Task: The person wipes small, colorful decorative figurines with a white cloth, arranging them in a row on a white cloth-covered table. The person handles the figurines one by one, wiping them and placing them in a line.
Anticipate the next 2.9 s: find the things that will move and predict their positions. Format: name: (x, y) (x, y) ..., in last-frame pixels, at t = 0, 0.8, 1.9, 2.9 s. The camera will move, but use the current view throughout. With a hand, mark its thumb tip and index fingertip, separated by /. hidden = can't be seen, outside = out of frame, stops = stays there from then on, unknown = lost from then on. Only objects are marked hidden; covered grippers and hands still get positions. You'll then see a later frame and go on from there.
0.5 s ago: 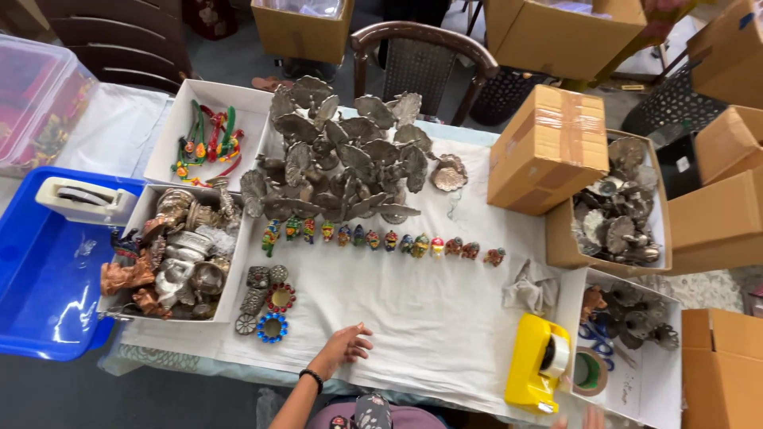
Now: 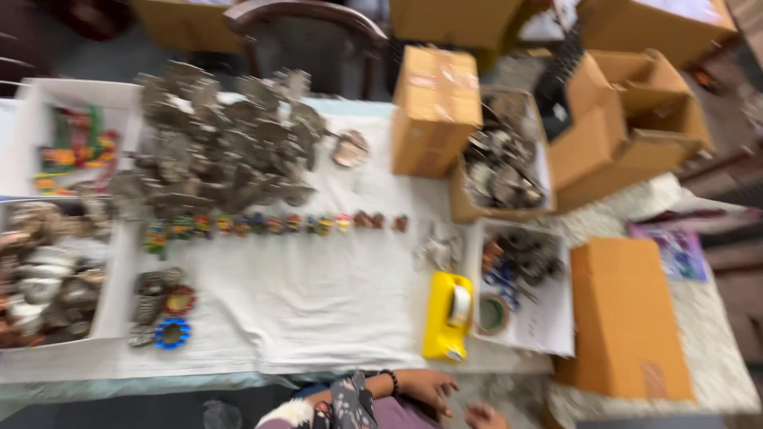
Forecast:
small clear plastic bag: hidden outside (380, 259) (336, 304)
left hand: (451, 413)/(458, 394) outside (365, 276)/(368, 271) (327, 301)/(308, 284)
right hand: (465, 414)/(467, 401) outside outside (372, 309)/(375, 301)

